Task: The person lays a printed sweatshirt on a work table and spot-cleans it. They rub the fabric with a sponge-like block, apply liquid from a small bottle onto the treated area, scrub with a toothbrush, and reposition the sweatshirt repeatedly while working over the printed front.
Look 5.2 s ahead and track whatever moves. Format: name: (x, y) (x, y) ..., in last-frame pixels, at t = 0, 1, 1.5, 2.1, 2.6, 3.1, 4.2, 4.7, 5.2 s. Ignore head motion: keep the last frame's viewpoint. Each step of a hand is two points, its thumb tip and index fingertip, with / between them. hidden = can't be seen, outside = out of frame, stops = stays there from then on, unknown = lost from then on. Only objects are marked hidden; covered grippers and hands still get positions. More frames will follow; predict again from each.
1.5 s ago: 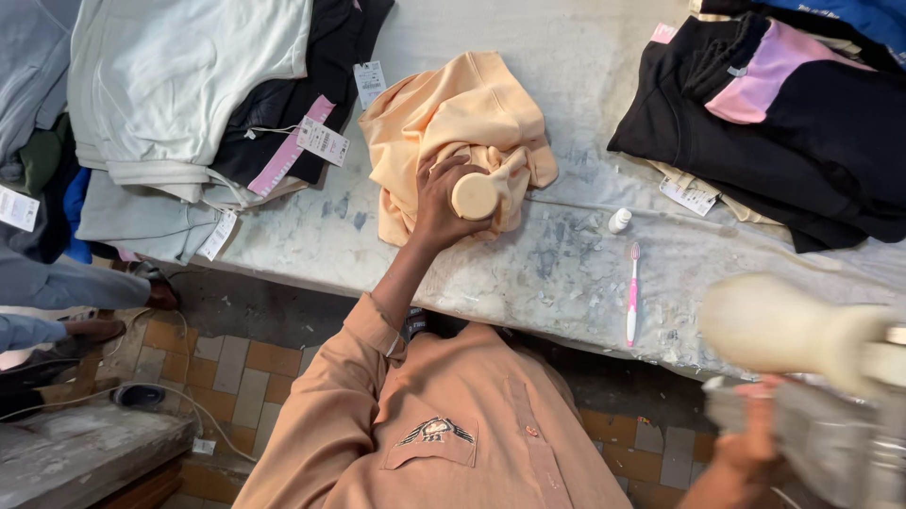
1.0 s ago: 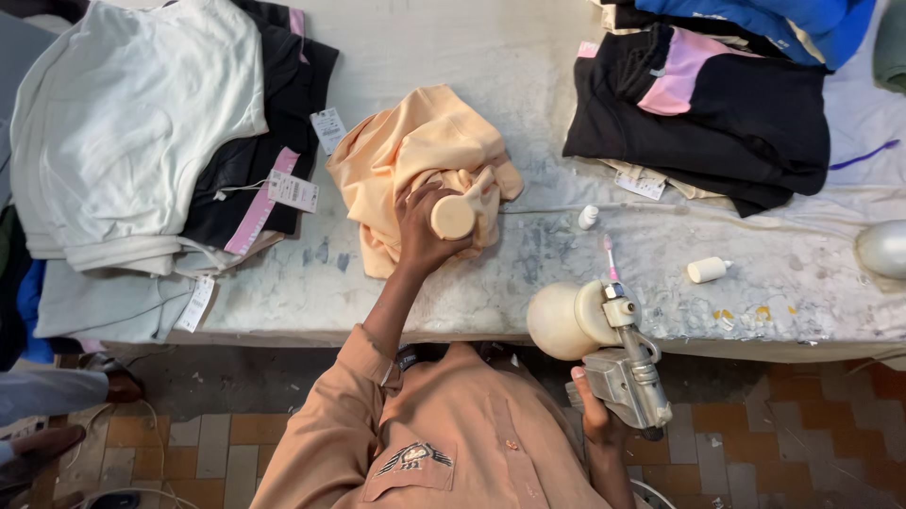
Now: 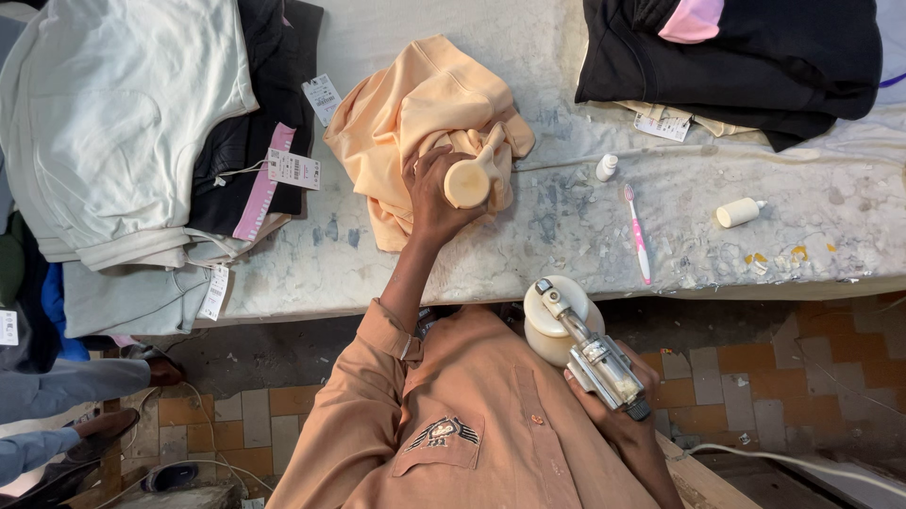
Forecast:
metal spray gun with white tank: (583, 346) (583, 353) (581, 354) (631, 287) (606, 226) (585, 317) (560, 336) (566, 340) (599, 375)
right hand: (570, 368)/(581, 351) (569, 376)/(580, 362) (566, 378)/(579, 365) (604, 315)/(621, 305) (583, 243)/(596, 239) (573, 340)/(584, 330) (555, 365)/(567, 350) (560, 366)/(569, 352) (596, 405)/(607, 376)

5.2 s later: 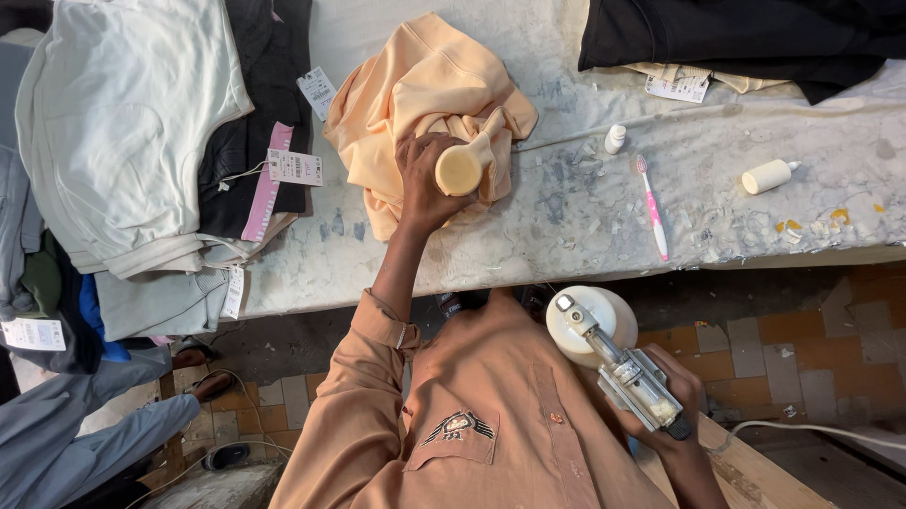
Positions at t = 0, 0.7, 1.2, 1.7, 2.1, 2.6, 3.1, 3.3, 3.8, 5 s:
metal spray gun with white tank: (612, 356) (629, 376) (624, 376) (632, 381) (620, 375) (632, 372) (628, 374) (618, 379) (620, 377) (645, 363)
right hand: (610, 387)/(620, 357) (621, 401)/(635, 377) (621, 411)/(634, 379) (626, 406)/(641, 376) (619, 396)/(634, 370) (624, 390)/(644, 365) (627, 398)/(645, 374) (626, 390)/(645, 368) (622, 398)/(642, 370) (635, 380)/(656, 356)

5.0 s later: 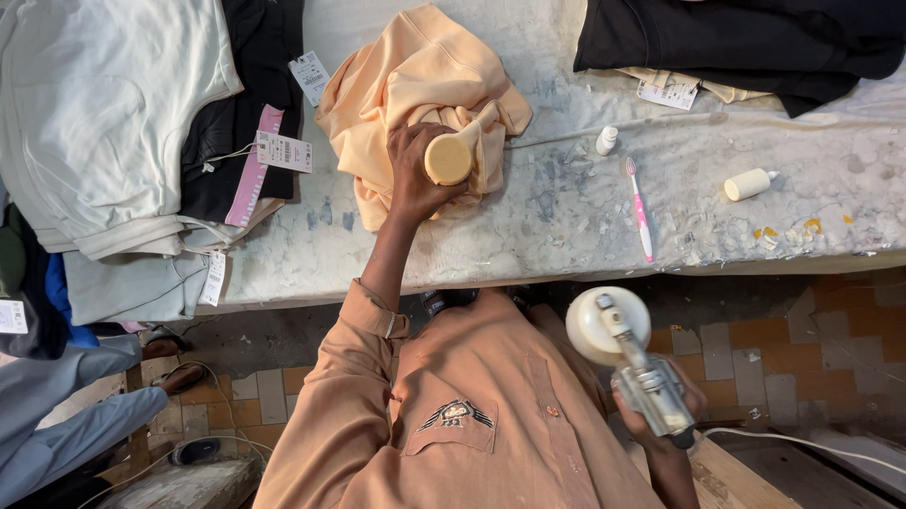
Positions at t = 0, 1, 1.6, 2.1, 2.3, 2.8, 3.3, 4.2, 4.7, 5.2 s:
peach printed sweatshirt: (420, 99) (415, 121) (414, 117) (421, 109) (419, 113) (431, 126) stops
metal spray gun with white tank: (630, 361) (740, 156) (751, 171) stops
left hand: (465, 182)/(449, 135) (423, 226)/(411, 221) (430, 209)/(417, 199) (455, 209)/(454, 190) (480, 216)/(479, 148) (499, 235)/(530, 190) (506, 221)/(517, 217) (506, 207)/(547, 189) (496, 214)/(528, 208) (493, 219)/(514, 223)
right hand: (617, 379)/(638, 356) (702, 183)/(739, 174) (688, 244)/(736, 238) (475, 197)/(476, 163) (504, 203)/(507, 188) (537, 236)/(548, 229) (522, 235)/(545, 225) (507, 221)/(540, 208) (516, 230)/(525, 233) (521, 244)/(511, 264)

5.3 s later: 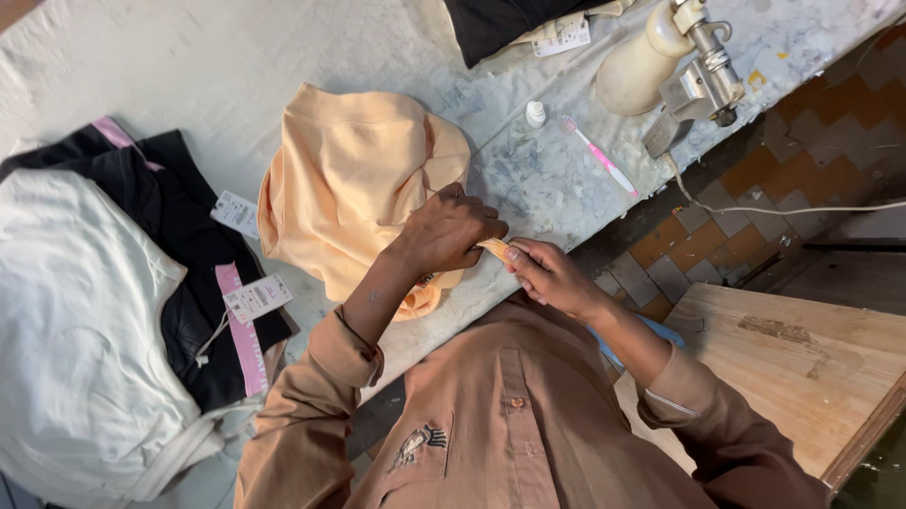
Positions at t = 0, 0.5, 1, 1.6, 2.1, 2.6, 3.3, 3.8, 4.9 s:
peach printed sweatshirt: (362, 191) (351, 182) (359, 184) (350, 194) (349, 200) (355, 199) (355, 189) (352, 177) (326, 190)
cream open-mouthed plastic jar: hidden hidden hidden hidden hidden hidden hidden (406, 237) (496, 236)
left hand: (470, 244)/(490, 237) (433, 221)/(441, 202) (454, 240)/(477, 227) (440, 231)/(403, 184) (396, 265)/(355, 234) (388, 263)/(340, 238) (358, 209)/(360, 216) (305, 174)/(305, 184) (282, 241)/(260, 210)
right hand: (509, 253)/(513, 272) (663, 244)/(656, 245) (559, 275)/(573, 230) (561, 229)/(567, 202) (480, 187)/(472, 175) (487, 234)/(493, 225) (463, 265)/(466, 159) (416, 247)/(421, 188) (372, 249)/(356, 216)

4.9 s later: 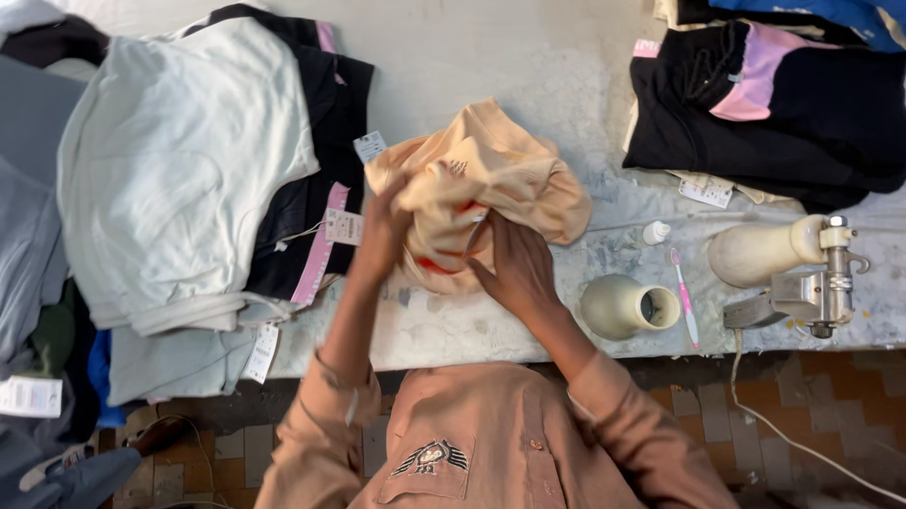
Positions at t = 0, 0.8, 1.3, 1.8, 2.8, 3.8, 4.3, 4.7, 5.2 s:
peach printed sweatshirt: (474, 191) (463, 233) (452, 94) (493, 20) (464, 155) (520, 190) (523, 202) (514, 197) (525, 200)
left hand: (411, 206)/(409, 171) (502, 348)/(519, 317) (374, 79)/(377, 73) (456, 7)/outside (522, 317)/(527, 283) (609, 371)/(635, 347) (674, 353)/(631, 301) (659, 326)/(616, 260) (649, 308)/(614, 252)
right hand: (476, 258)/(483, 225) (522, 326)/(530, 291) unknown

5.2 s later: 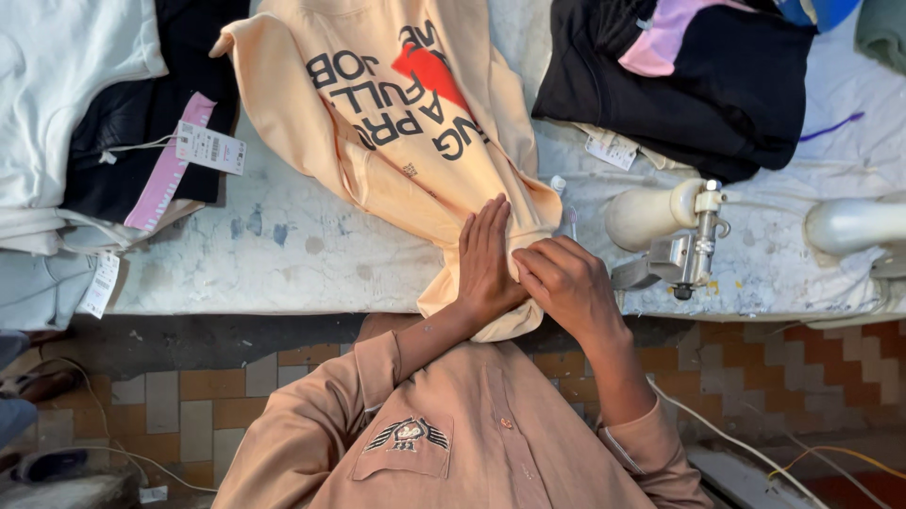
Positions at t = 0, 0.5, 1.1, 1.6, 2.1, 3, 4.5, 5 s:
peach printed sweatshirt: (411, 134) (403, 135) (408, 124) (397, 106) (390, 97) (399, 95) stops
metal spray gun with white tank: (672, 233) (672, 233) (672, 233) (672, 233) (675, 229) (571, 337) (573, 374) (576, 379)
left hand: (536, 264)/(504, 201) (547, 281)/(508, 203) (502, 235)/(497, 179) (468, 190)/(462, 133) (468, 195)/(463, 139) (463, 196)/(466, 141) (463, 191)/(466, 136) (464, 190)/(465, 132)
right hand: (517, 263)/(516, 252) (536, 235)/(546, 229) (559, 306)/(559, 291) (646, 300)/(660, 307) (634, 241)/(653, 238) (538, 363)/(548, 342) (544, 403)/(556, 378) (549, 407)/(559, 383)

